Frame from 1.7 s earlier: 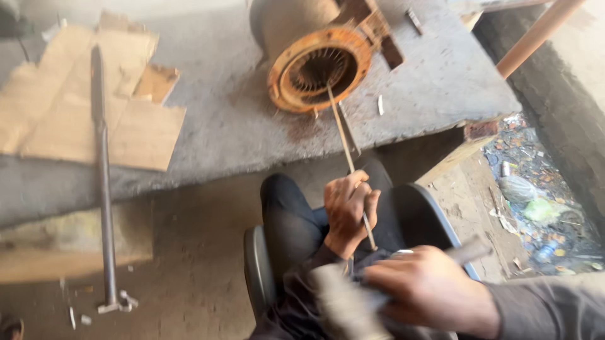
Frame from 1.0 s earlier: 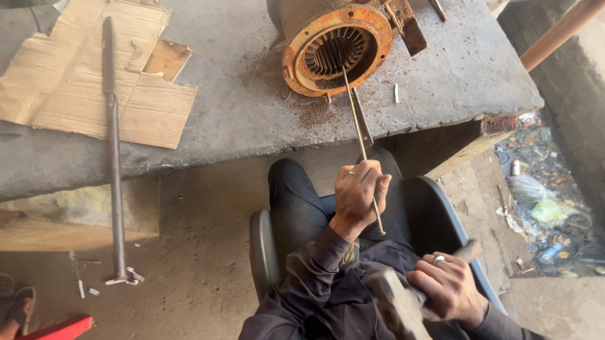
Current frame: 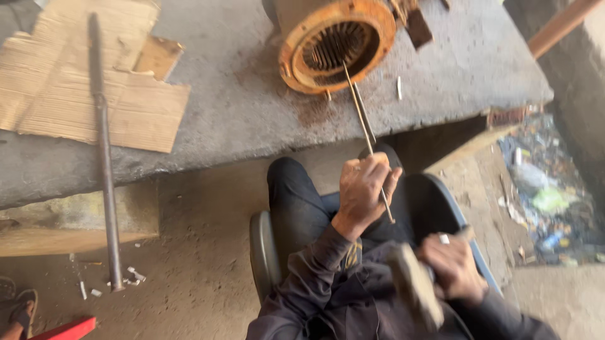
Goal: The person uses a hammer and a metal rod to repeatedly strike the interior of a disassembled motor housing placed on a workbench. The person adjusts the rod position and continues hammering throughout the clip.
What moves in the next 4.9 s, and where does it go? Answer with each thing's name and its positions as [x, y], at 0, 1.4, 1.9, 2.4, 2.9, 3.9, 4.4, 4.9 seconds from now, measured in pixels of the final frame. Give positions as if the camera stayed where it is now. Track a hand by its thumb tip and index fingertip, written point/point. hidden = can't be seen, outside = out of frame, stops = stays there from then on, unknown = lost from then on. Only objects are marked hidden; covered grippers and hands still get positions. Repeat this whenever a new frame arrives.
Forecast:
short-handled sledge hammer: [423, 281] [427, 253] [419, 231] [418, 234] [441, 237] [421, 222] [418, 212] [406, 207]
long thin flat metal rod: [369, 144] [370, 131] [370, 128] [370, 124] [367, 123] [366, 118] stops
left hand: [401, 171]/[389, 172] [393, 180]/[391, 169] [391, 173]/[390, 165] [392, 165]/[389, 162] [385, 163]/[385, 161] [384, 157]/[383, 150] [378, 155]/[382, 146] [377, 153]/[378, 146]
right hand: [414, 276]/[420, 257] [414, 248]/[427, 239] [409, 242]/[421, 230] [406, 236]/[411, 222] [422, 232]/[429, 215] [406, 222]/[408, 209] [400, 213]/[406, 205] [401, 220]/[404, 207]

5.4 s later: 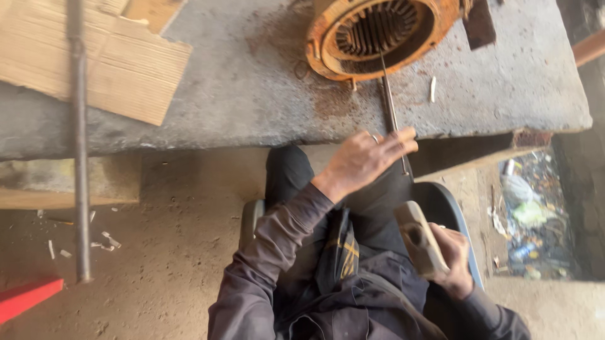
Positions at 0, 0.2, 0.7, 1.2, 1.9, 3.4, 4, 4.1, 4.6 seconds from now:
short-handled sledge hammer: [424, 242] [451, 254] [455, 217] [421, 200] [386, 249] hidden hidden hidden hidden
long thin flat metal rod: [393, 115] [393, 113] [392, 113] [390, 108] [412, 138] [403, 184] [394, 187] [391, 186] [398, 185]
left hand: [389, 149]/[411, 141] [374, 138]/[413, 124] [387, 141]/[401, 135] [387, 142]/[399, 136] [440, 192]/[447, 191] [438, 254]/[419, 237] [409, 254]/[401, 245] [407, 252]/[399, 243] [419, 242]/[409, 235]
right hand: [415, 253]/[418, 230] [429, 247]/[433, 232] [437, 228]/[436, 212] [415, 216]/[416, 228] [387, 259]/[388, 278] [375, 263]/[384, 281] stops

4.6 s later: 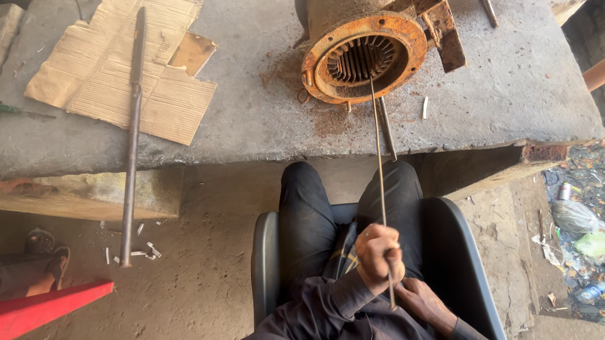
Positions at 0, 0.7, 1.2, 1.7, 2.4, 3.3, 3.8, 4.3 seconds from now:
short-handled sledge hammer: hidden [538, 334] [474, 334] [469, 316] [495, 317] [462, 277] [447, 300] [431, 264]
long thin flat metal rod: [382, 192] [407, 175] [407, 172] [407, 173] [402, 169] [392, 154] stops
left hand: [400, 243]/[393, 238] [459, 242]/[430, 220] [465, 232]/[434, 214] [462, 230]/[434, 214] [459, 225]/[431, 209] [443, 198]/[417, 189] [442, 186]/[416, 182] [440, 180]/[416, 177]
right hand: [384, 276]/[396, 298] [531, 329]/[521, 326] [463, 324]/[472, 307] [459, 310]/[469, 293] [473, 294]/[484, 286] [451, 289]/[458, 270] [434, 291]/[441, 275] [427, 282]/[440, 266]

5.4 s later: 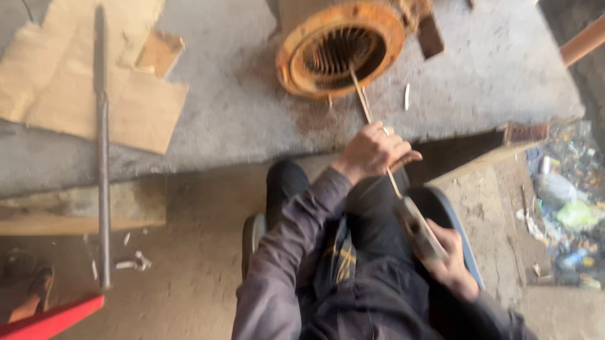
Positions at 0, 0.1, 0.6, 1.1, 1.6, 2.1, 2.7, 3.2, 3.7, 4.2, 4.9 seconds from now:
short-handled sledge hammer: [423, 233] [435, 246] [457, 255] [468, 268] [527, 317] [447, 295] [454, 293] [464, 263] [385, 260] [437, 258] [408, 242]
long thin flat metal rod: [374, 130] [375, 132] [373, 160] [363, 178] [362, 169] [370, 143] [361, 128] [356, 115] [356, 144] [376, 127] [353, 111]
left hand: [420, 157]/[397, 154] [419, 157]/[395, 154] [437, 246]/[408, 215] [413, 254]/[390, 230] [422, 209]/[401, 205] [430, 174]/[420, 167] [411, 145]/[416, 141] [397, 118]/[398, 129] [389, 134]/[388, 142] [393, 131]/[389, 139] [379, 117]/[378, 132]
right hand: [421, 245]/[416, 237] [428, 253]/[421, 241] [456, 275]/[445, 267] [473, 290]/[460, 254] [519, 312]/[509, 289] [455, 279]/[461, 273] [449, 270]/[461, 256] [458, 254]/[475, 243] [403, 282]/[416, 256] [433, 268]/[445, 242] [411, 258]/[420, 233]

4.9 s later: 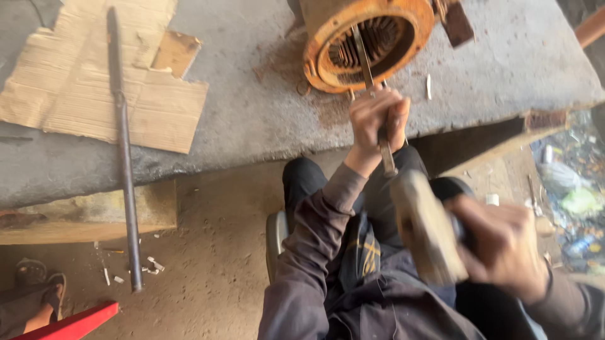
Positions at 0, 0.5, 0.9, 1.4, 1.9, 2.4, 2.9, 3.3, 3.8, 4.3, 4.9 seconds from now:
short-handled sledge hammer: [438, 227] [445, 266] [408, 259] [408, 253] [408, 247] [409, 246] [407, 246] [408, 246] [410, 246] [410, 245] [459, 182]
long thin flat metal rod: [372, 99] [387, 163] [392, 148] [394, 173] [362, 199] [337, 165] [335, 148] [354, 166] [320, 94] [333, 45] [311, 42]
left hand: [401, 103]/[398, 119] [422, 196]/[409, 200] [437, 185]/[413, 184] [442, 229]/[420, 226] [395, 247]/[380, 248] [278, 270]/[329, 218] [300, 245]/[324, 197] [348, 235]/[348, 213] [297, 126]/[312, 109] [333, 61]/[343, 59] outside/[310, 34]
right hand: [443, 242]/[449, 217] [448, 280]/[440, 269] [411, 266]/[409, 281] [408, 261]/[415, 277] [407, 251]/[423, 272] [407, 249]/[421, 271] [406, 250]/[421, 272] [406, 248]/[421, 271] [406, 248]/[420, 270] [403, 249]/[419, 271] [459, 209]/[461, 189]

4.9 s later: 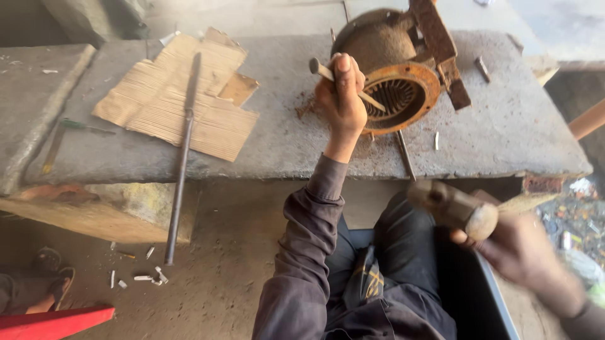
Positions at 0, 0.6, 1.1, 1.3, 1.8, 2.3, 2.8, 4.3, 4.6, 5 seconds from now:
short-handled sledge hammer: [456, 212] [352, 110] [420, 247] [437, 310] [432, 305] [479, 312] [512, 279] [563, 301] [545, 302] [540, 244]
long thin flat metal rod: [352, 90] [367, 129] [378, 156] [378, 186] [380, 187] [417, 172] [429, 158] [447, 159] [443, 159] [438, 150]
left hand: [342, 61]/[351, 85] [373, 89]/[368, 92] [396, 162]/[386, 178] [397, 208]/[386, 213] [404, 210]/[394, 217] [456, 184]/[443, 189] [475, 167]/[461, 177] [499, 160]/[488, 170] [497, 160]/[480, 172] [495, 160]/[482, 168]
right hand: [455, 233]/[457, 219] [369, 142]/[402, 90] [431, 253]/[441, 223] [453, 303]/[456, 283] [444, 310]/[446, 284] [496, 296]/[503, 282] [531, 283]/[535, 261] [520, 258]/[544, 236] [514, 274]/[537, 251] [514, 266]/[524, 245]

